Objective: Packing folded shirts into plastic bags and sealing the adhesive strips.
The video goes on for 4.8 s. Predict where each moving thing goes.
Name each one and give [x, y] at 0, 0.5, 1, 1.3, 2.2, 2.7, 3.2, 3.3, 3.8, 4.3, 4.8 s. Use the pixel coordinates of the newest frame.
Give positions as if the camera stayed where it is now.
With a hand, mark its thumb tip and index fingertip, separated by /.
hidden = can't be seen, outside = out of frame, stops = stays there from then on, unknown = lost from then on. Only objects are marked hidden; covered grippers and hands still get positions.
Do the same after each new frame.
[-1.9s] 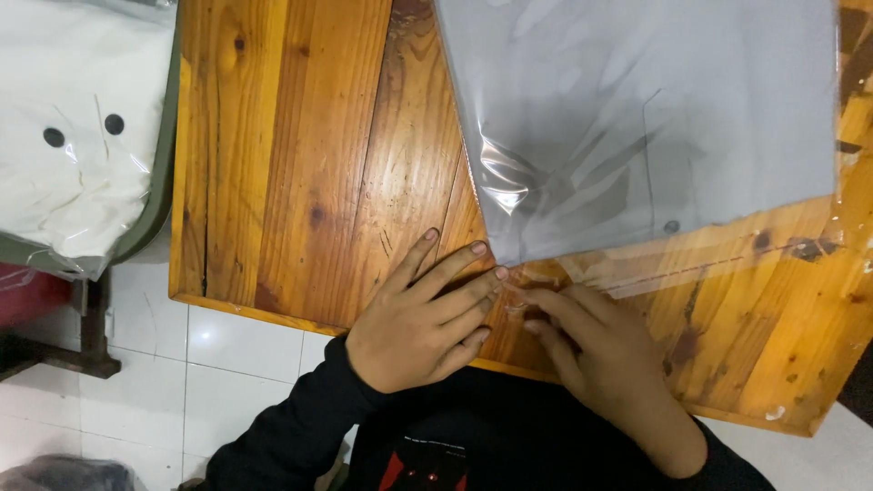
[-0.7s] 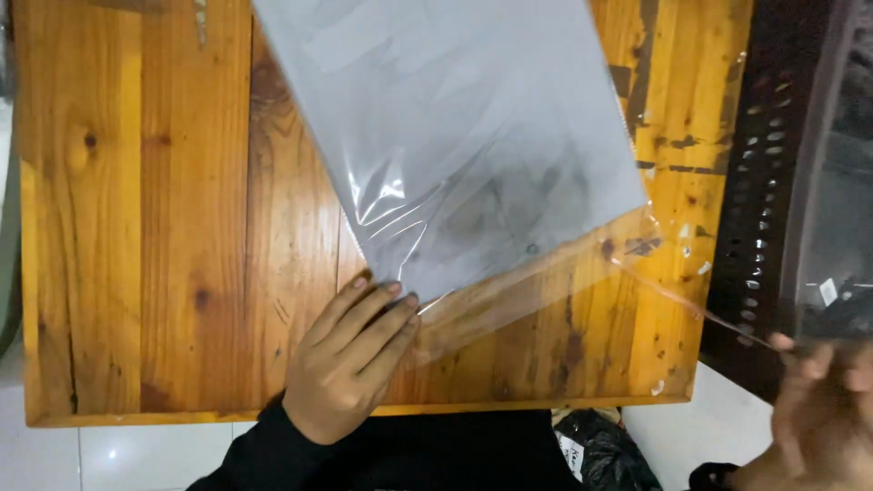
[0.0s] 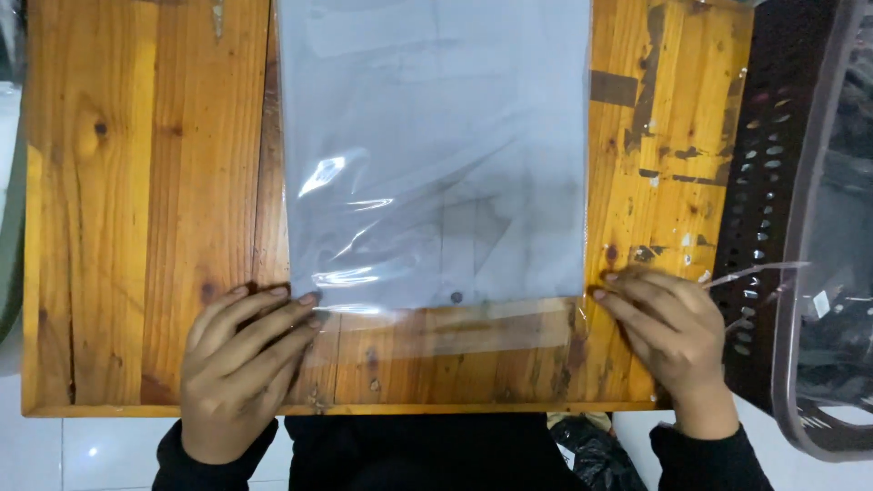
navy and gray shirt in clear packaging: [436, 123] [442, 132] [448, 140] [450, 145] [453, 143] [453, 141] [453, 139] [458, 140] [458, 136] [473, 130] [472, 122]
thin adhesive backing strip: [750, 271] [702, 258] hidden hidden hidden hidden hidden hidden hidden hidden hidden
left hand: [304, 331]/[315, 320] [303, 326]/[309, 316] [308, 326]/[310, 317] [298, 333]/[308, 324] [311, 326]/[319, 321] [313, 319]/[316, 322] [305, 306]/[317, 313] [307, 302]/[319, 310] [320, 292]/[315, 301] [282, 288]/[284, 286] [427, 290]/[405, 217]
right hand: [604, 300]/[601, 291] [596, 296]/[594, 289] [588, 302]/[586, 298] [595, 299]/[594, 296] [607, 294]/[601, 286] [603, 297]/[602, 289] [612, 270]/[605, 271] [610, 265]/[606, 269] [607, 251]/[611, 269] [639, 242]/[653, 244] [536, 244]/[535, 179]

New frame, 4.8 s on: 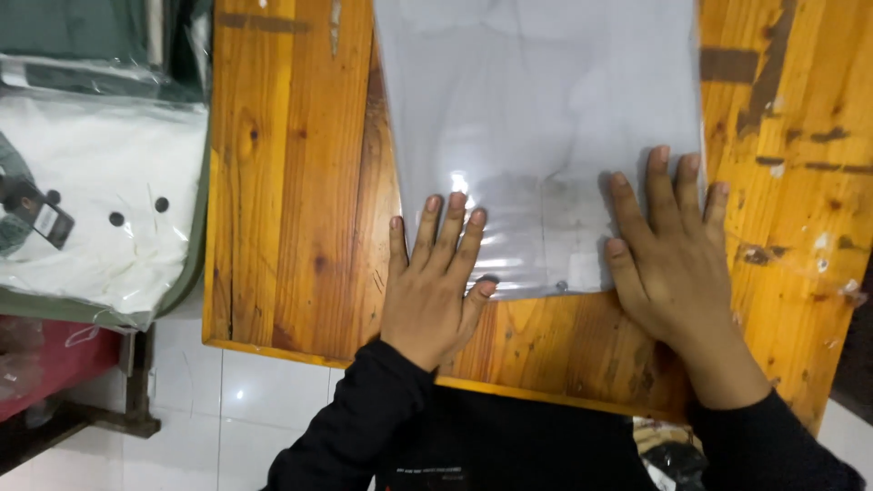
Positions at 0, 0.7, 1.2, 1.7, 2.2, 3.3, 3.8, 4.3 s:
navy and gray shirt in clear packaging: [546, 123] [568, 152] [625, 265] [561, 210] [542, 221] [182, 249] [275, 275] [3, 214]
left hand: [495, 282]/[478, 213] [459, 263]/[437, 230] [354, 197]/[238, 103] [438, 201]/[402, 123] [381, 221]/[374, 186] outside/[214, 476] [121, 251]/[129, 254] outside
right hand: [610, 244]/[614, 178] [524, 317]/[538, 256] [711, 312]/[725, 236] [677, 227]/[730, 160] [651, 258]/[679, 202] [240, 341]/[195, 285] [369, 324]/[354, 264] [167, 271]/[120, 285]

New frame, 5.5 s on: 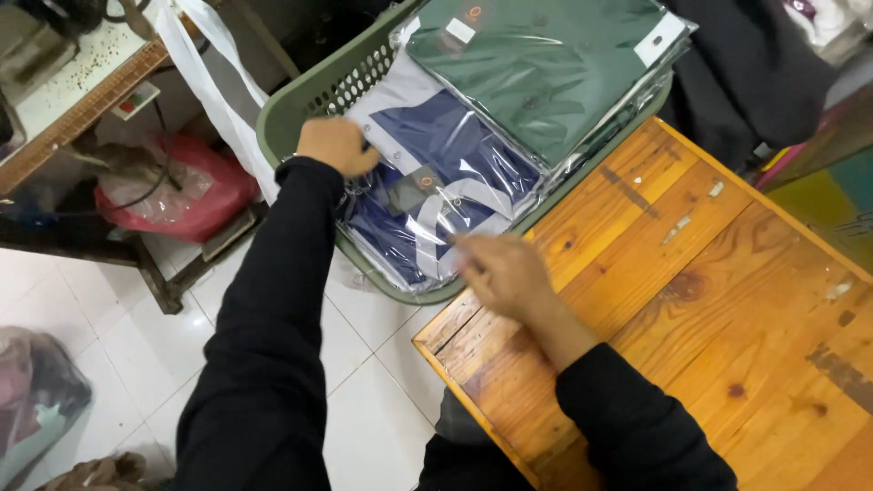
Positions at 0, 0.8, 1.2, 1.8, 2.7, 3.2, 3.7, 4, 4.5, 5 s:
left hand: [377, 155]/[356, 156] [359, 158]/[336, 143] [373, 221]/[347, 191] [418, 282]/[410, 279] [570, 324]/[585, 278] [700, 262]/[728, 206] [700, 273]/[720, 216] [693, 268]/[707, 223] outside outside
right hand: [458, 261]/[450, 235] [436, 279]/[432, 263] [411, 311]/[423, 286] [431, 293]/[419, 246] [757, 366]/[781, 323] outside outside outside outside outside

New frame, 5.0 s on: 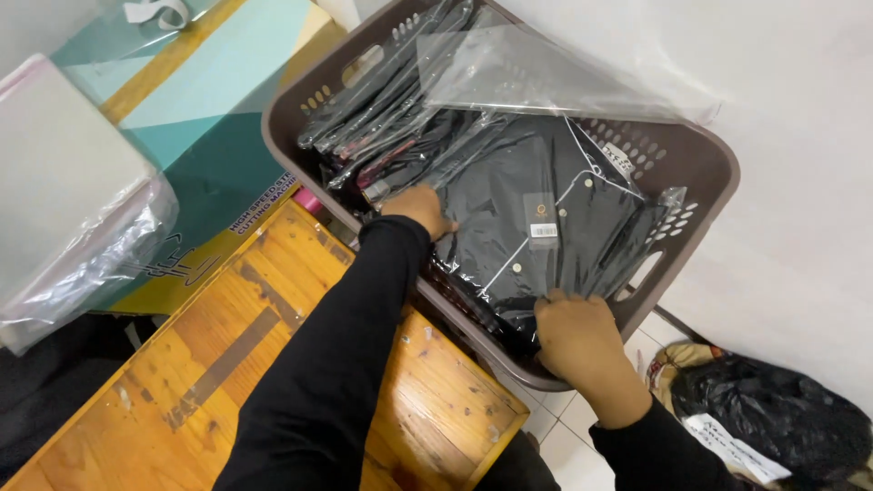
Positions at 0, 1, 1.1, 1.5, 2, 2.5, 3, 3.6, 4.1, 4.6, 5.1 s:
folded black shirt with white piping: [532, 225] [379, 283] [365, 342] [314, 413] [259, 461] [278, 479] [314, 472] outside outside outside [301, 472]
crinkled clear plastic bag: [536, 225] [384, 277] [373, 336] [318, 411] [269, 458] [294, 466] [332, 458] [345, 451] [336, 456] [314, 476] [300, 481]
left hand: [453, 222]/[424, 209] [299, 292]/[244, 262] [241, 362]/[197, 334] outside/[173, 474] outside/[96, 482] outside/[93, 487] outside/[128, 472] outside/[134, 472] outside/[133, 473] outside/[130, 473] outside
right hand: [542, 346]/[544, 323] [473, 401]/[457, 372] [424, 468]/[398, 435] outside [315, 429]/[316, 369] [345, 381]/[349, 383] [390, 392]/[389, 391] [438, 361]/[438, 358] [396, 405]/[393, 395] [326, 479]/[361, 406] [304, 458]/[307, 390]

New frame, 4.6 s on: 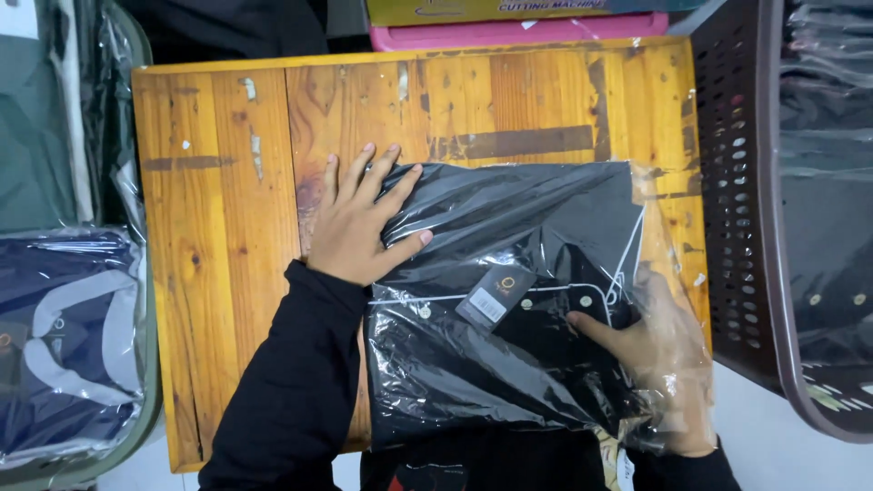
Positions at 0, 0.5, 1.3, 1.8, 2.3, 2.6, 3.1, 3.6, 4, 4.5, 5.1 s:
folded black shirt with white piping: [505, 300] [543, 292] [569, 139] [514, 159] stops
crinkled clear plastic bag: [525, 303] [548, 307] [321, 333] [338, 338] [335, 343] [255, 352] [401, 286] [369, 319] [355, 317] [460, 336] [528, 314]
left hand: [431, 237]/[422, 170] [412, 263]/[395, 191] [181, 410]/[57, 402] [182, 412]/[102, 401] [181, 392]/[136, 362] [113, 434]/[148, 402] [198, 418]/[207, 376] [210, 326]/[240, 300] [182, 349]/[194, 356] [292, 359]/[319, 394] [391, 339]/[420, 319]
right hand: [571, 322]/[630, 290] [638, 306]/[662, 248] [640, 89]/[671, 30] [536, 180]/[536, 133] [555, 350]/[534, 341] [476, 406]/[515, 311] [475, 323]/[459, 316] [457, 346]/[446, 322] [504, 332]/[495, 288] [608, 381]/[586, 324] [632, 322]/[616, 305]

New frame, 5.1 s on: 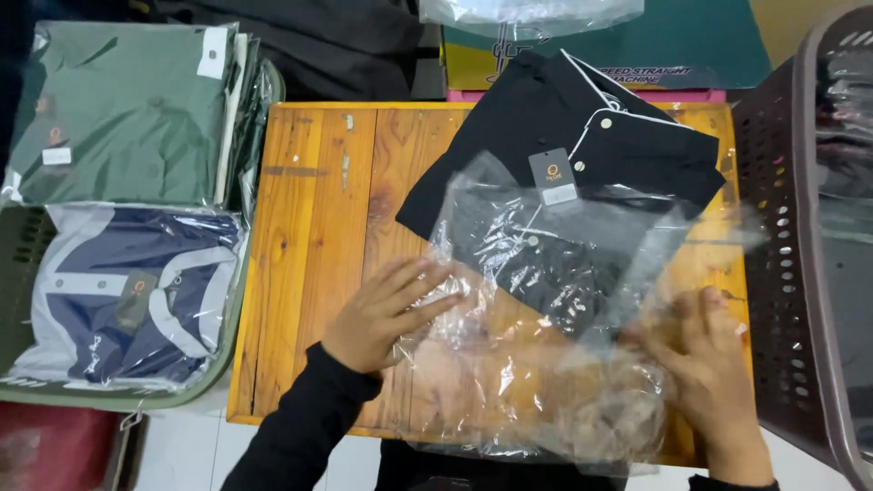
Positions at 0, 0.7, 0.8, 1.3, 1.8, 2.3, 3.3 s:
crinkled clear plastic bag: [552, 314] [607, 300] [604, 305] [534, 357] [284, 435] [17, 490] [106, 390]
left hand: [428, 316]/[455, 295] [485, 301]/[463, 266] [490, 305]/[461, 262] [405, 348]/[385, 316] [214, 437]/[184, 421] [91, 457]/[90, 441] [141, 388]/[134, 384]
right hand: [657, 342]/[641, 323] [686, 335]/[756, 286] [710, 323]/[744, 284] [644, 337]/[682, 314] [376, 458]/[327, 406] outside [146, 412]/[153, 411]

